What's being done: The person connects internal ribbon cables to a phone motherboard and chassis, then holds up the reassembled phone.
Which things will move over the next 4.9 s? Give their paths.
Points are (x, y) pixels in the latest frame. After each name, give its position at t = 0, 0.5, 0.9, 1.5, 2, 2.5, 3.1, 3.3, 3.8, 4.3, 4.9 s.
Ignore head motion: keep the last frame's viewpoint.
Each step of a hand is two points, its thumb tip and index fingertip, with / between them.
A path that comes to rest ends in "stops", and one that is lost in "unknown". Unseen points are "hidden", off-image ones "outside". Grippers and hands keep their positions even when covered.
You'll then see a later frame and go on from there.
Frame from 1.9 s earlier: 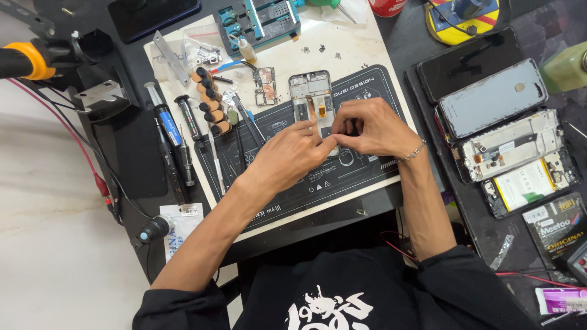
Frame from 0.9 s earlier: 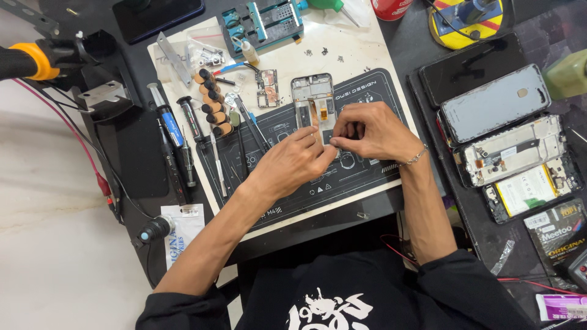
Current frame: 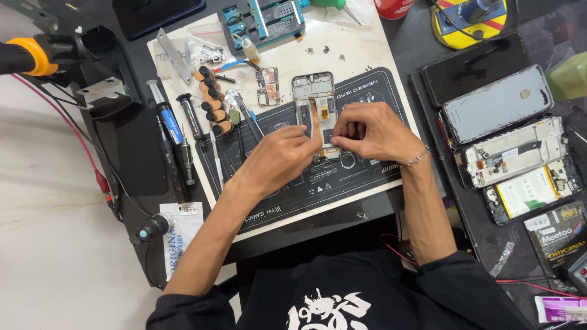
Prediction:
left hand: (311, 151)/(316, 142) (303, 156)/(305, 148) (307, 166)/(303, 148) (304, 152)/(303, 145) (304, 151)/(313, 130) (306, 158)/(314, 146) (303, 157)/(315, 138) (305, 159)/(316, 143) (309, 158)/(315, 150) (312, 155)/(316, 154) (303, 158)/(314, 143)
right hand: (335, 143)/(339, 136) (327, 152)/(327, 140) (319, 152)/(318, 142) (325, 152)/(323, 142) (329, 151)/(329, 143) stops

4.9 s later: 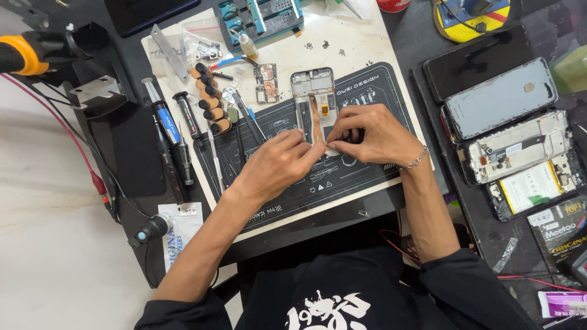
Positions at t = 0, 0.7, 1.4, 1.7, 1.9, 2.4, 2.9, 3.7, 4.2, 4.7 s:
silver craft knife: (216, 163) (216, 163) (216, 163) (216, 163) (216, 163) (216, 163) (216, 163) (202, 155) (267, 173) (272, 168)
left hand: (305, 156)/(316, 142) (313, 158)/(324, 147) (311, 155)/(313, 150) (286, 141)/(286, 135) (256, 141)/(261, 134) (244, 148)/(247, 144) (197, 152)/(197, 152) (205, 161)/(202, 166) (264, 172)/(260, 173) (270, 170)/(264, 169)

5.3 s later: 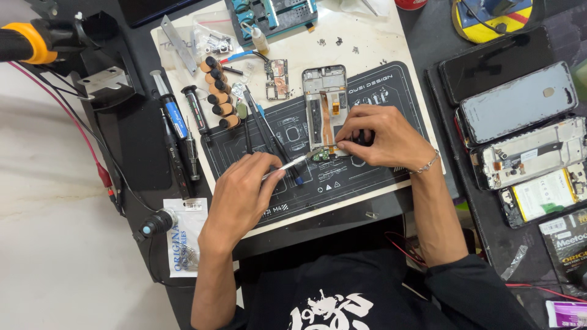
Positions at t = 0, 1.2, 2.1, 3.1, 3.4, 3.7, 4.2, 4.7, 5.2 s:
silver craft knife: (283, 168) (277, 164) (219, 161) (224, 163) stops
left hand: (283, 171)/(275, 168) (272, 167)/(268, 164) (221, 163)/(219, 169) (309, 157)/(309, 144) (325, 160)/(320, 146) (323, 152)/(322, 147) stops
right hand: (341, 147)/(339, 140) (342, 148)/(339, 141) (322, 154)/(321, 147) (337, 147)/(335, 141) (339, 153)/(338, 139) (337, 155)/(334, 143) (335, 150)/(336, 141) (338, 152)/(336, 141) (344, 162)/(348, 150)

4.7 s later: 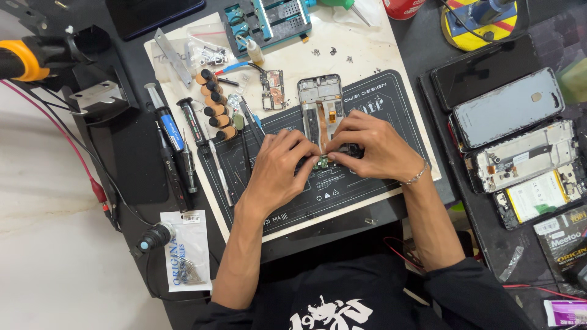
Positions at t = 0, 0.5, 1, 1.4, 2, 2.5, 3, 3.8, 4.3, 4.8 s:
left hand: (316, 161)/(315, 155) (316, 157)/(314, 153) (311, 156)/(313, 151) (311, 157)/(314, 151) (317, 171)/(314, 157) (319, 173)/(315, 155) (321, 172)/(315, 155) (316, 170)/(316, 155) stops
right hand: (332, 159)/(330, 148) (339, 169)/(343, 156) (336, 171)/(337, 157) stops

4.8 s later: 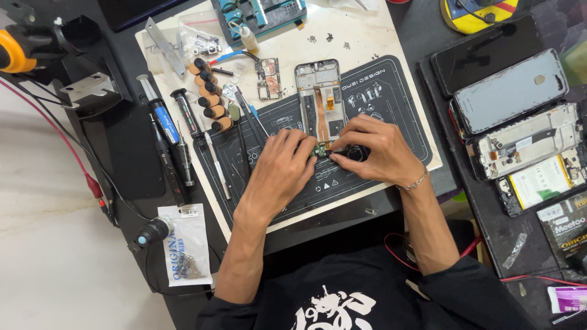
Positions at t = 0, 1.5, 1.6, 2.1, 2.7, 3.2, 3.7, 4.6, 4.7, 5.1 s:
silver craft knife: (217, 166) (217, 166) (217, 166) (217, 166) (210, 151) (219, 168) (214, 182) (285, 124) stops
left hand: (314, 159)/(314, 143) (318, 159)/(313, 140) (318, 160)/(314, 142) (222, 150)/(211, 152) (215, 158)/(209, 143) (208, 164)/(216, 157) (242, 150)/(240, 139) (301, 128)/(303, 132) stops
right hand: (335, 157)/(337, 147) (334, 157)/(336, 147) (335, 158)/(336, 148) (334, 159)/(332, 146) (335, 158)/(326, 140) (334, 157)/(327, 141) stops

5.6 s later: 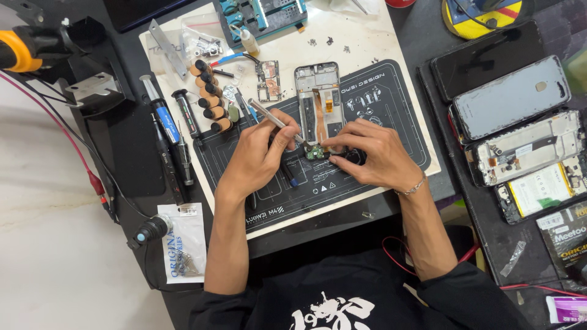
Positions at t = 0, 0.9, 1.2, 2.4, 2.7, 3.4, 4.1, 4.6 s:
silver craft knife: (277, 122) (269, 125) (268, 128) (266, 124) (266, 125) (270, 131) (213, 127) (222, 161)
left hand: (292, 126)/(295, 132) (286, 132)/(292, 133) (283, 134)/(290, 134) (288, 132)/(296, 133) (286, 134)/(295, 134) (292, 140)/(301, 137) (225, 129)/(224, 139) (226, 172)/(218, 183)

